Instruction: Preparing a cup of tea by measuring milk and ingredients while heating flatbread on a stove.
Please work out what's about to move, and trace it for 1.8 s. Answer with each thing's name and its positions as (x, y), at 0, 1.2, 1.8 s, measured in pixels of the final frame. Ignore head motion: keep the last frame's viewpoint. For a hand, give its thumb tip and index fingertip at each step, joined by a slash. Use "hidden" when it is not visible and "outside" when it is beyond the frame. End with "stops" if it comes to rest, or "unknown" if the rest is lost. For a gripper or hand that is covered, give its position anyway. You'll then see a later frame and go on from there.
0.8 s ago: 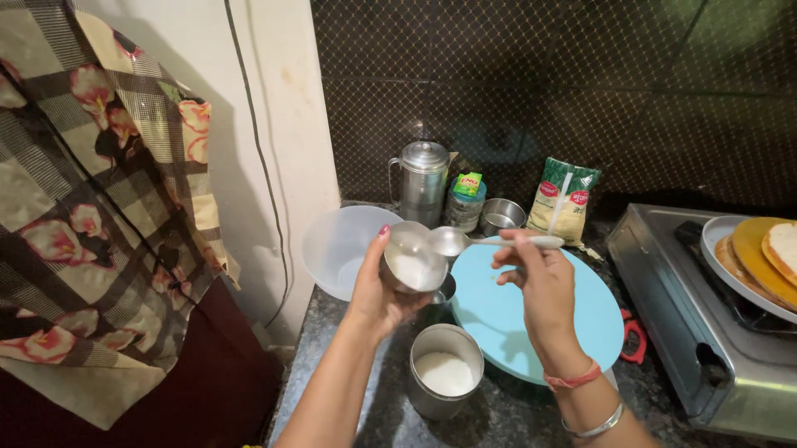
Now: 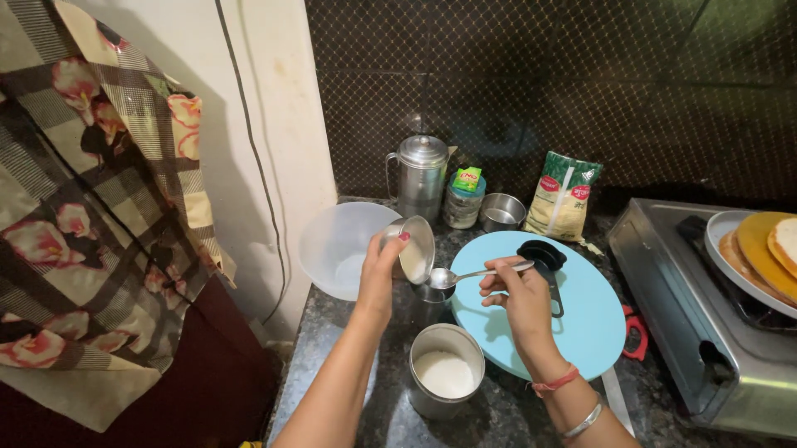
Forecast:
left hand: (398, 239)/(400, 230) (423, 255)/(414, 223) (421, 255)/(412, 223)

